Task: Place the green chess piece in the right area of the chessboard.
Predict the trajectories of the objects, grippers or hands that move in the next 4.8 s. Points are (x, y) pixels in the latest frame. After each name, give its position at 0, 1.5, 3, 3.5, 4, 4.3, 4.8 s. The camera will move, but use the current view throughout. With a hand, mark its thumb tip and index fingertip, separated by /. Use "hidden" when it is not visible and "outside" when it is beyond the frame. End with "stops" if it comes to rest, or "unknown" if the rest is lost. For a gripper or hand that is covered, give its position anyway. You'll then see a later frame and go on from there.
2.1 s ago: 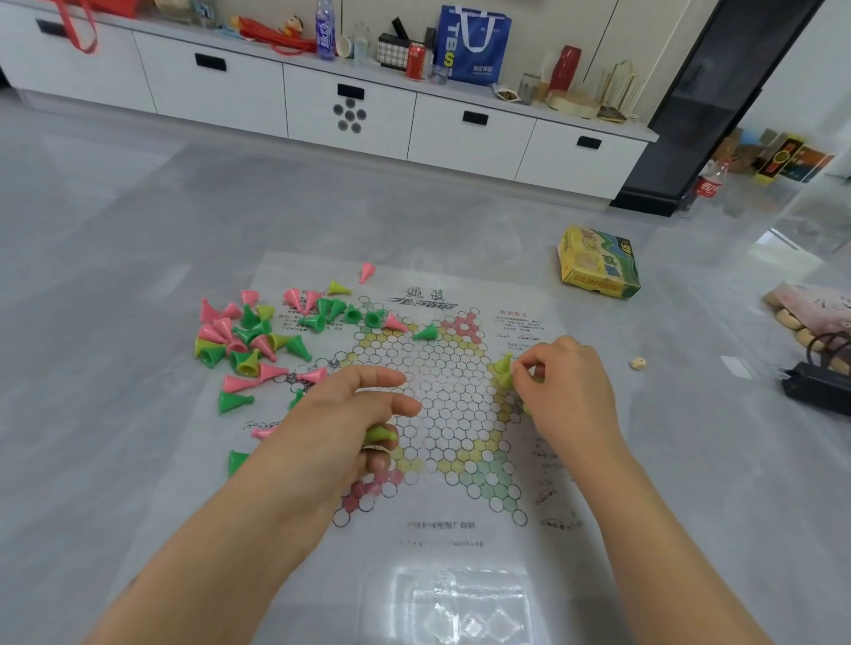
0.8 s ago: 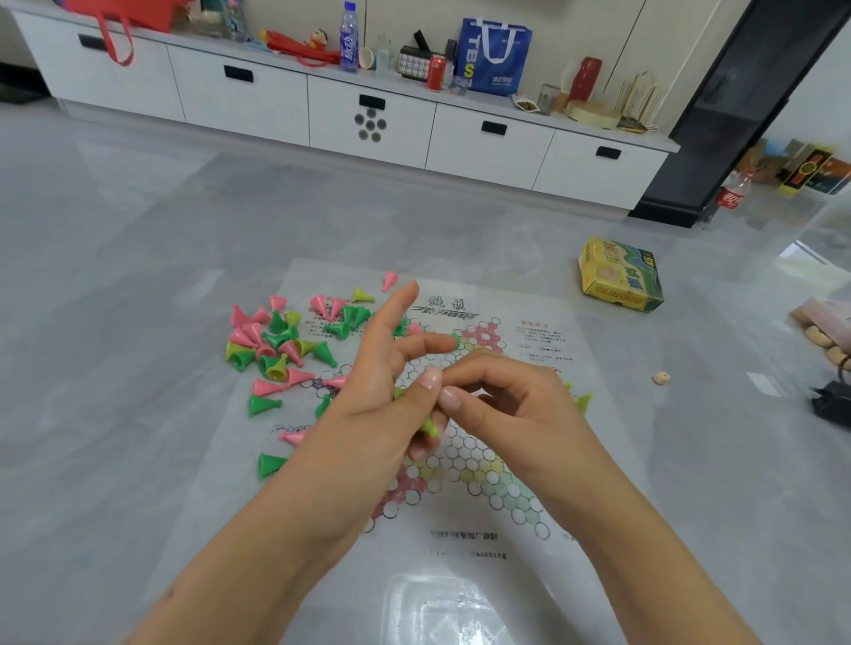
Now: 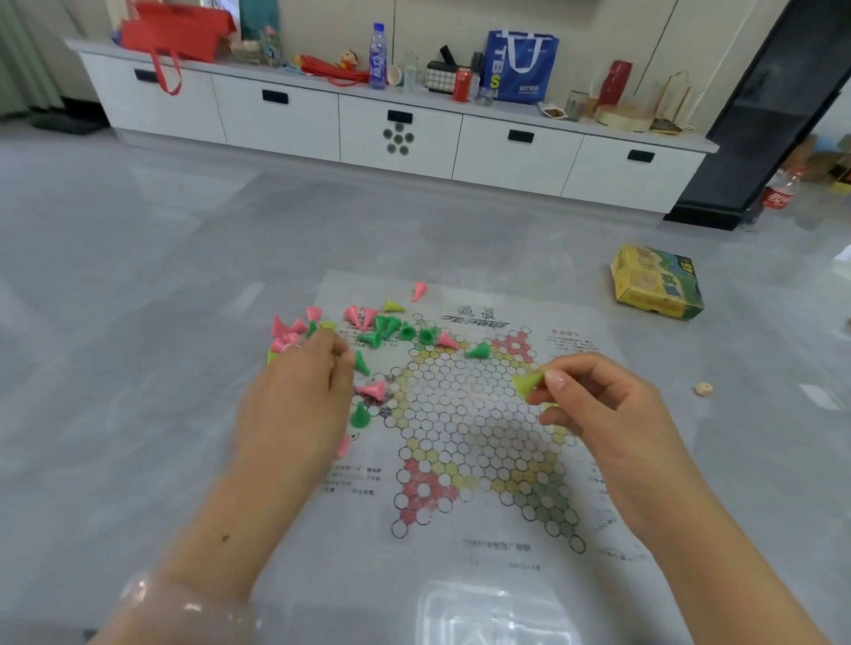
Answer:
light green cone piece: (528, 383) (616, 368) (599, 381) (606, 388) (620, 384) (600, 395) (572, 409)
left hand: (337, 345)/(348, 356) (272, 372)/(301, 375) (263, 347)/(264, 352) (255, 361)/(260, 351) (253, 361)/(241, 367) (249, 366)/(235, 348) (339, 363)/(341, 373)
right hand: (542, 375)/(533, 379) (624, 355)/(601, 343) (615, 381)/(582, 352) (603, 381)/(586, 361) (630, 373)/(621, 361) (600, 384)/(591, 369) (579, 401)/(568, 394)

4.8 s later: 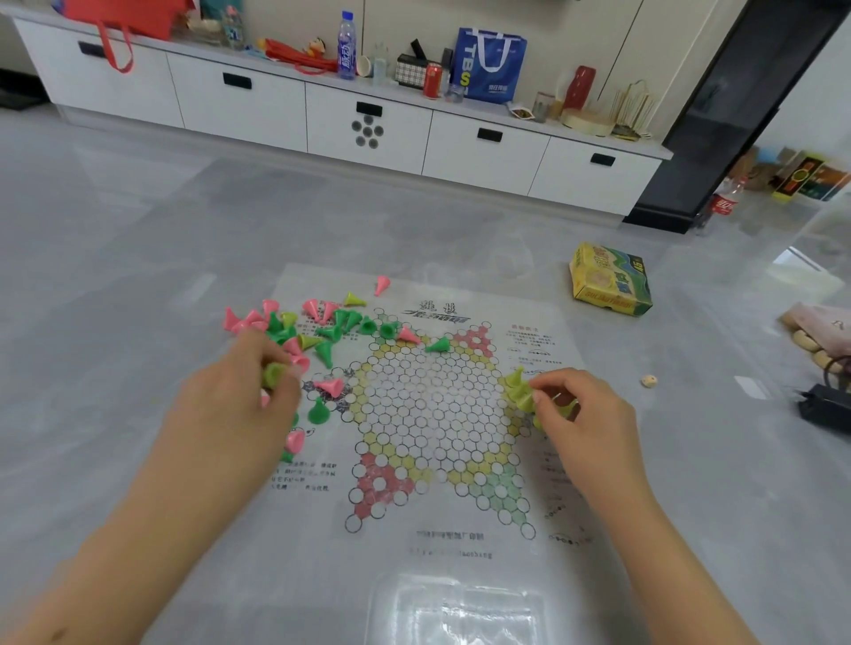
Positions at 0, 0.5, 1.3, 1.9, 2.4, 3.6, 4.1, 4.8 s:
light green cone piece: (275, 375) (453, 460) (396, 415) (430, 424) (552, 399) hidden hidden hidden
light green cone piece: hidden hidden hidden hidden (404, 414) (442, 423) (423, 409) (447, 402)
left hand: (292, 356)/(293, 367) (490, 459)/(471, 460) (433, 395)/(426, 419) (424, 396)/(426, 427) (432, 391)/(444, 398) (463, 411)/(441, 407) (436, 419)/(439, 440) (442, 434)/(456, 442)
right hand: (534, 393)/(523, 386) (533, 400)/(522, 393) (544, 382)/(528, 371) (435, 422)/(422, 410) (552, 384)/(545, 393) (455, 415)/(445, 406) (439, 431)/(419, 413) (457, 412)/(451, 408)

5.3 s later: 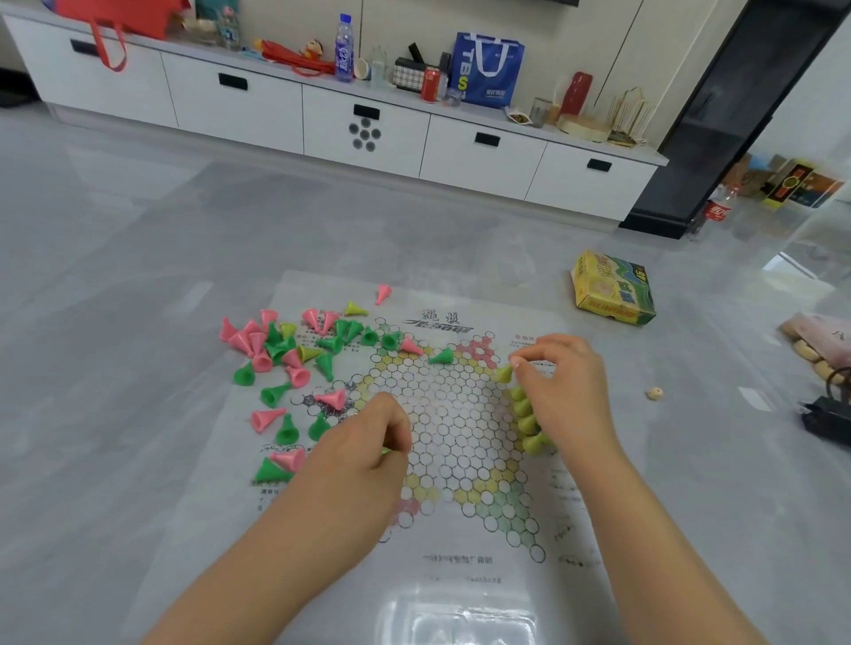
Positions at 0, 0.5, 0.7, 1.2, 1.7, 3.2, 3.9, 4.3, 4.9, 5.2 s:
light green cone piece: (386, 452) (365, 450) (366, 452) (369, 444) (368, 405) (520, 387) (516, 379) (512, 394) (505, 396) (504, 397)
light green cone piece: (308, 354) (308, 354) (308, 354) (308, 354) (308, 354) (363, 417) (365, 412) (362, 405) (355, 402) (350, 401)
light green cone piece: (287, 330) (287, 330) (287, 330) (287, 330) (287, 330) (356, 389) hidden hidden hidden hidden
left hand: (377, 435)/(401, 438) (368, 430)/(393, 432) (367, 434)/(392, 435) (375, 429)/(397, 429) (395, 403)/(384, 296) (369, 415)/(385, 398) (356, 405)/(374, 397) (361, 390)/(377, 383) (352, 390)/(372, 382) (347, 387)/(367, 380)
right hand: (510, 355)/(505, 359) (517, 363)/(509, 364) (516, 362)/(509, 363) (509, 363)/(507, 352) (389, 399)/(374, 389) (525, 382)/(516, 383) (517, 357)/(512, 365) (512, 375)/(508, 384) stops

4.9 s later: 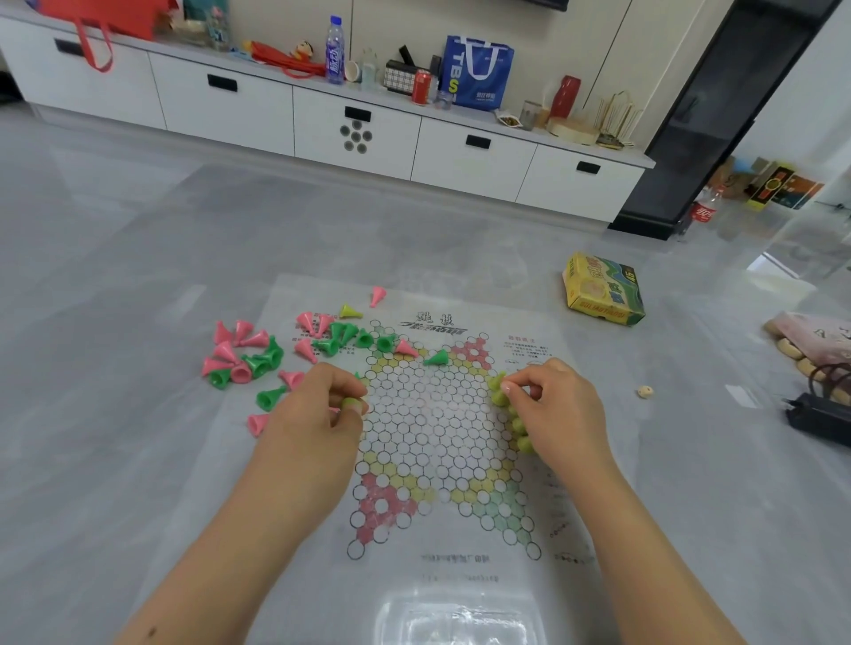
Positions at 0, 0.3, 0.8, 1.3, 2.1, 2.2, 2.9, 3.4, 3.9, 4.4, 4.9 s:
light green cone piece: (352, 404) (347, 403) (379, 414) (371, 423) (491, 381) (507, 390) (505, 412) stops
light green cone piece: hidden hidden hidden (345, 464) (355, 445) stops
left hand: (349, 392)/(369, 383) (344, 390)/(364, 382) (381, 405)/(381, 390) (358, 412)/(384, 389) (369, 420)/(399, 377) (360, 420)/(387, 379) (359, 421)/(387, 384) (359, 422)/(388, 382) (359, 423)/(385, 383) (358, 421)/(385, 382) (361, 408)/(384, 378)
right hand: (504, 380)/(498, 389) (505, 380)/(499, 385) (463, 384)/(457, 377) (366, 436)/(357, 423) (491, 371)/(489, 369) (517, 375)/(514, 375) (510, 403)/(505, 401) (507, 407)/(507, 406) (506, 408)/(507, 403) (507, 409)/(510, 405) (538, 368)/(527, 363)

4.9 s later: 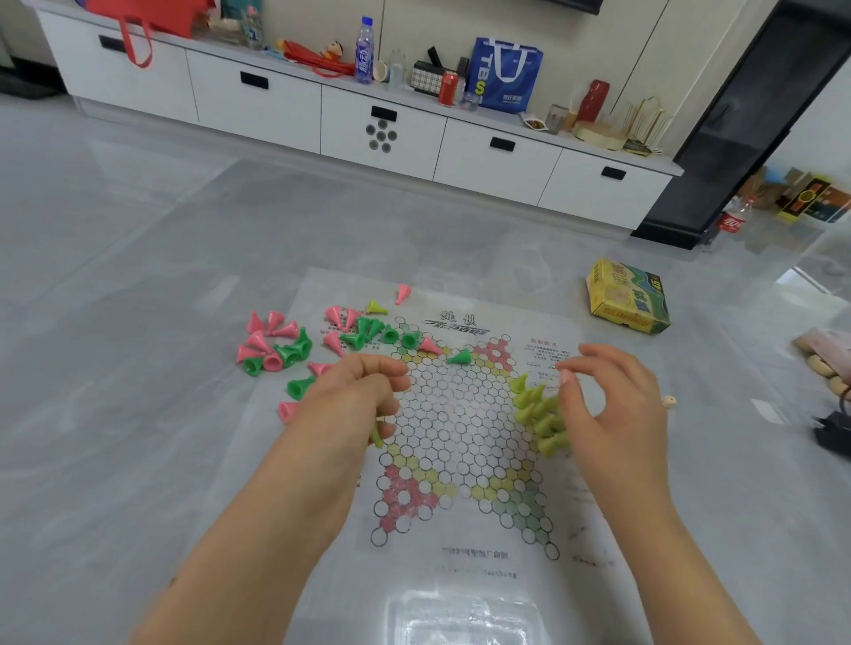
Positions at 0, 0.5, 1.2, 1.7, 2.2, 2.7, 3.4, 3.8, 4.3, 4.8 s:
light green cone piece: (376, 435) (422, 446) (494, 423) (556, 408) (556, 404) (552, 411) (536, 430) (531, 432) stops
light green cone piece: (375, 307) (375, 307) hidden hidden (384, 373) (435, 402) (431, 400) (434, 402) (423, 397) (424, 396)
left hand: (389, 401)/(413, 373) (397, 378)/(441, 389) (397, 302)/(407, 292) (375, 286)/(384, 289) (388, 386)/(404, 373) (436, 404)/(451, 400) (433, 398)/(448, 400) (436, 398)/(455, 398) (428, 392)/(445, 391) (429, 390)/(445, 388)
right hand: (563, 372)/(552, 366) (423, 466)/(392, 430) (499, 419)/(485, 418) (557, 403)/(560, 401) (565, 395)/(558, 386) (560, 396)/(550, 400) (537, 410)/(528, 417) stops

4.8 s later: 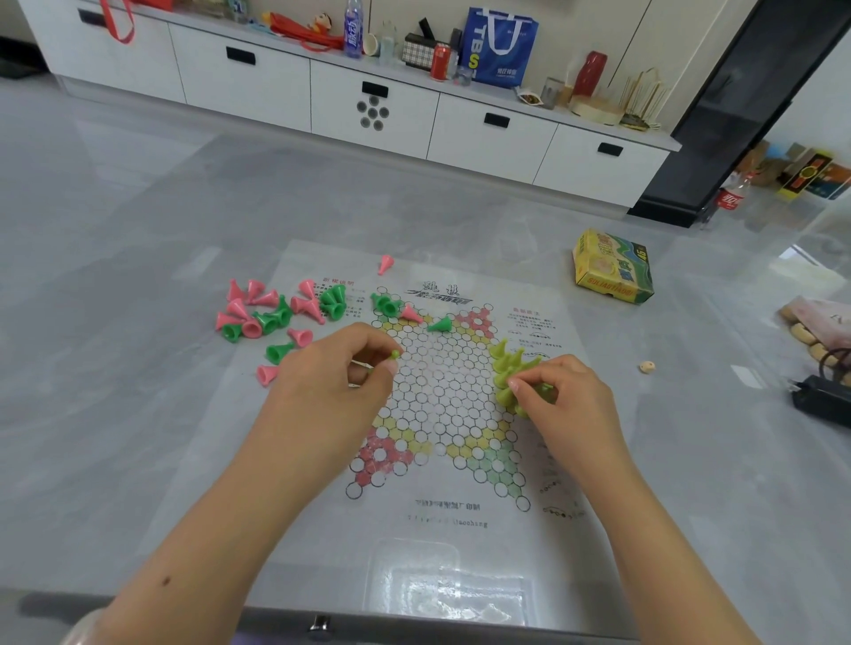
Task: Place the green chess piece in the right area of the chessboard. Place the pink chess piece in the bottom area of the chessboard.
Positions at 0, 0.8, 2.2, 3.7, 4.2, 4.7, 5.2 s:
pink cone piece: (267, 375) (267, 375) hidden (220, 356) (170, 348) (176, 368) (199, 368)
pink cone piece: (296, 411) (296, 411) (296, 411) (296, 411) (291, 410) (373, 411) (358, 486)
left hand: (399, 347)/(413, 343) (403, 356)/(415, 344) (274, 386)/(278, 380) (219, 347)/(252, 345) (215, 347)/(248, 315) (225, 354)/(257, 343) (243, 351)/(272, 345)
right hand: (511, 379)/(502, 383) (512, 367)/(501, 365) (555, 361)/(545, 365) (518, 361)/(504, 370) (295, 396)/(279, 368) (364, 415)/(358, 411) (347, 490)/(338, 492)

